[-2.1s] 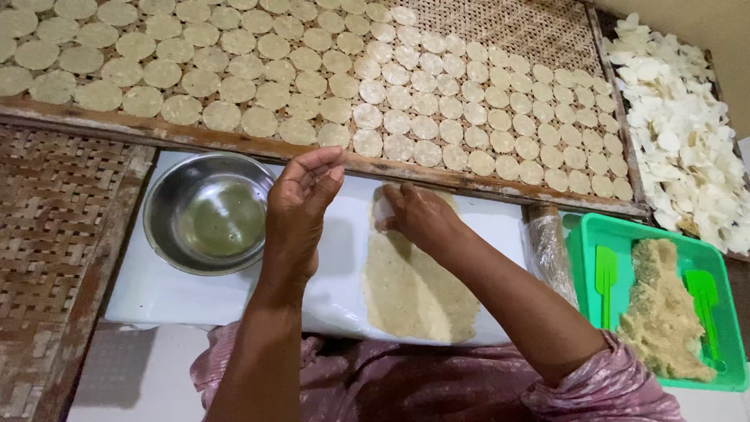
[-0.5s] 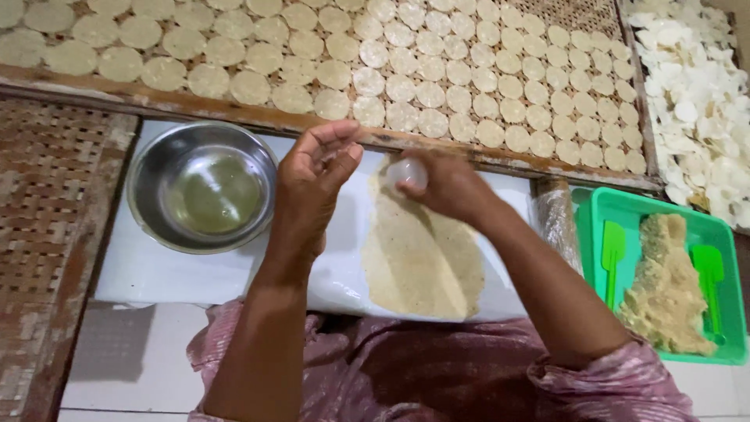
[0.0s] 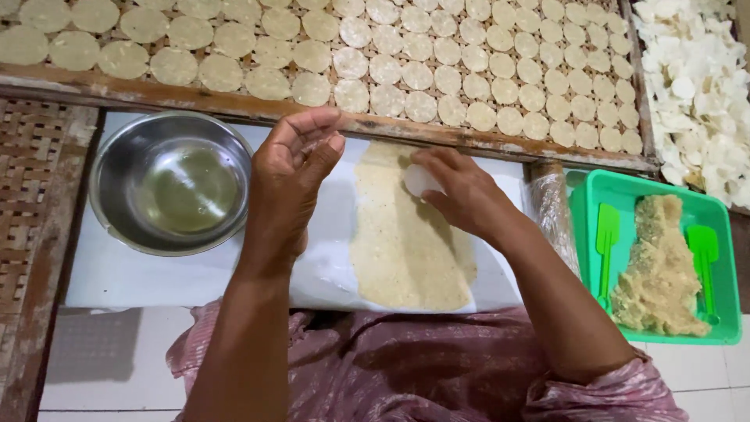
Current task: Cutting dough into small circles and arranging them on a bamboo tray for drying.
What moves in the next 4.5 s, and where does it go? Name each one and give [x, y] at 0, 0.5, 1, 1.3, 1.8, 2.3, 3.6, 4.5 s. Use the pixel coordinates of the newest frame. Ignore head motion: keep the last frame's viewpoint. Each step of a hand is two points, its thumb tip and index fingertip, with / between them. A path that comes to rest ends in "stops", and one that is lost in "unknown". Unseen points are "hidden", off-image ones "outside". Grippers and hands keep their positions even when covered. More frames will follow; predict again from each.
small translucent plastic cup cutter: [422, 179] [411, 177] [408, 178] [408, 175] [408, 173] [412, 177] [497, 162] [446, 178]
left hand: [344, 139]/[334, 113] [350, 139]/[341, 115] [351, 145]/[341, 119] [349, 143]/[339, 118] [349, 146]/[339, 118] [358, 152]/[346, 121] [355, 159]/[346, 126] [357, 163]/[350, 130]
right hand: [427, 196]/[414, 159] [417, 191]/[406, 156] [416, 194]/[405, 156] [407, 193]/[413, 154] [408, 190]/[416, 157] [414, 189]/[392, 168] [497, 180]/[491, 145] [459, 194]/[438, 160]

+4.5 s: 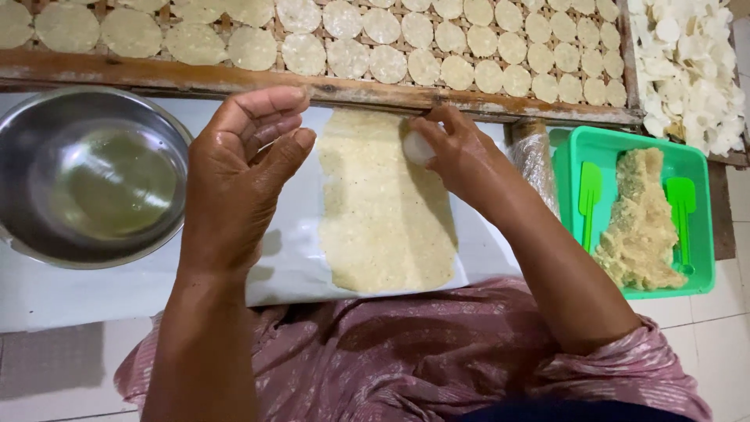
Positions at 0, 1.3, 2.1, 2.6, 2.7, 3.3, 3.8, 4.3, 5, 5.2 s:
small translucent plastic cup cutter: [421, 147] [418, 146] [418, 144] [415, 150] [420, 150] [344, 186] [342, 182] [339, 187] stops
left hand: [309, 142]/[298, 99] [313, 142]/[299, 101] [311, 142]/[299, 108] [252, 112]/[293, 120] [259, 111]/[284, 103] [255, 127]/[274, 103] [276, 135]/[273, 101] [285, 141]/[283, 106] [291, 143]/[279, 102] [292, 143]/[283, 102]
right hand: [436, 164]/[410, 126] [423, 165]/[409, 125] [421, 159]/[428, 129] [423, 170]/[406, 131] [425, 170]/[406, 130] [358, 208]/[332, 162] [346, 205]/[344, 149] [327, 219]/[336, 146] [340, 205]/[332, 155] [356, 204]/[321, 169]

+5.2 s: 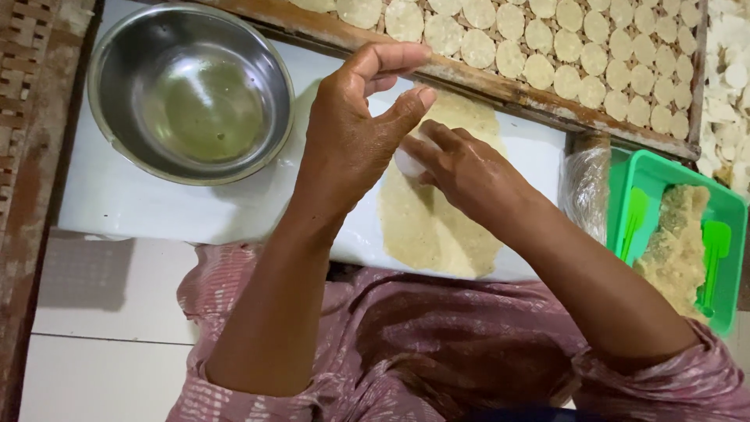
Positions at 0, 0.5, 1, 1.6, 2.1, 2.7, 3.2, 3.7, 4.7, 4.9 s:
small translucent plastic cup cutter: [411, 159] [468, 139] [454, 171] [445, 170] [442, 163] [445, 171] [446, 172] [458, 168] [482, 174] [476, 172]
left hand: [429, 102]/[425, 61] [437, 111]/[432, 72] [435, 113]/[426, 72] [434, 117]/[430, 75] [434, 117]/[433, 73] [437, 117]/[432, 76] [433, 121]/[433, 80] [434, 127]/[432, 85] stops
right hand: [425, 182]/[401, 140] [469, 159]/[460, 113] [462, 196]/[454, 148] [447, 195]/[457, 142] [431, 178]/[468, 145] [465, 191]/[435, 155] [461, 194]/[440, 152] [458, 184]/[468, 148] [490, 196]/[481, 150] [476, 194]/[487, 146]

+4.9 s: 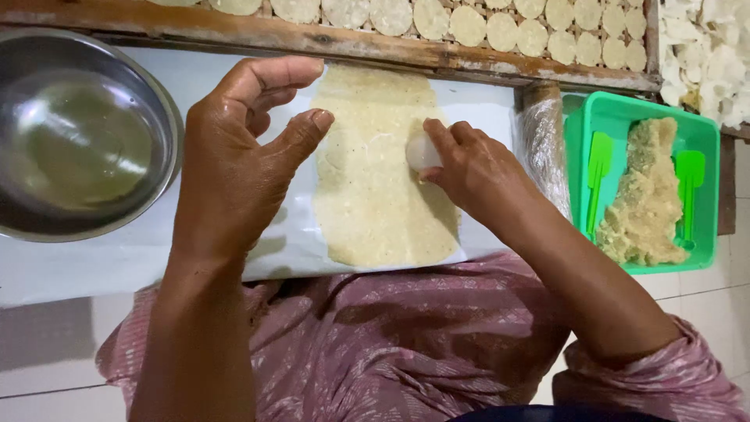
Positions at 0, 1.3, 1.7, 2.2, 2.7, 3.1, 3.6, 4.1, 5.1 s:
small translucent plastic cup cutter: [423, 154] [427, 162] [426, 157] [432, 154] [343, 198] [337, 202] [337, 203] [347, 196] [404, 167]
left hand: [331, 128]/[317, 76] [331, 135]/[323, 82] [333, 132]/[319, 78] [324, 129]/[311, 78] [312, 132]/[300, 80] [313, 131]/[297, 80] [314, 131]/[303, 79] [320, 131]/[310, 78] [327, 133]/[319, 84]
right hand: [427, 178]/[431, 123] [445, 177]/[413, 149] [420, 176]/[434, 132] [429, 172]/[439, 122] [354, 223]/[335, 166] [347, 222]/[333, 171] [345, 223]/[339, 170] [400, 210]/[323, 200] [408, 193]/[401, 137]

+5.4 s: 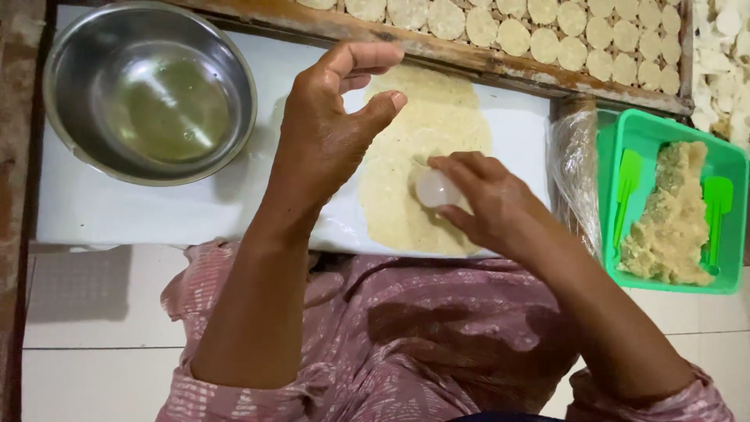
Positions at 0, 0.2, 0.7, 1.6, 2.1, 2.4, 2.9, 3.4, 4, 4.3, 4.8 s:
small translucent plastic cup cutter: [437, 188] [423, 189] [417, 188] [420, 191] [421, 186] [417, 186] [440, 177] [466, 194] [455, 189] stops
left hand: [400, 105]/[399, 64] [401, 107]/[398, 62] [400, 106]/[398, 61] [405, 108]/[404, 65] [401, 110]/[399, 66] [404, 109]/[399, 63] [406, 119]/[408, 76] [413, 118]/[411, 74] stops
right hand: [441, 212]/[432, 160] [430, 214]/[419, 163] [425, 212]/[418, 159] [444, 210]/[412, 168] [416, 219]/[424, 140] [441, 211]/[399, 176] [440, 194]/[439, 166] [469, 215]/[458, 169] [459, 213]/[460, 163] [466, 216]/[451, 170] [464, 218]/[446, 176]

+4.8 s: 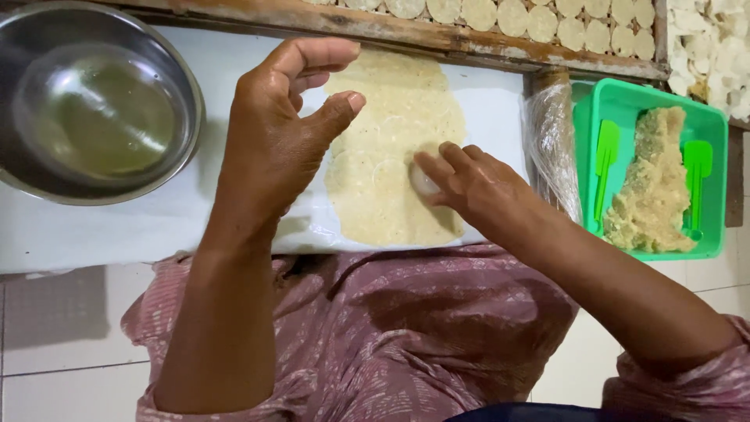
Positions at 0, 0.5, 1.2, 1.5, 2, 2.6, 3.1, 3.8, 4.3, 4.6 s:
small translucent plastic cup cutter: [427, 178] [425, 173] [427, 174] [395, 198] [354, 214] [352, 210] [352, 205] [390, 176] [404, 206] [390, 206]
left hand: [361, 108]/[356, 59] [357, 107]/[355, 58] [355, 107]/[350, 59] [347, 102]/[337, 53] [344, 99]/[337, 47] [341, 102]/[333, 48] [345, 100]/[338, 47] [348, 98]/[345, 51] [354, 99]/[346, 49] [347, 95]/[341, 46]
right hand: [441, 202]/[418, 160] [432, 184]/[426, 127] [420, 193]/[427, 145] [406, 221]/[381, 171] [368, 237]/[347, 185] [400, 223]/[350, 223] [392, 229]/[332, 209] [392, 197]/[375, 146] [414, 230]/[394, 177] [399, 227]/[379, 176]

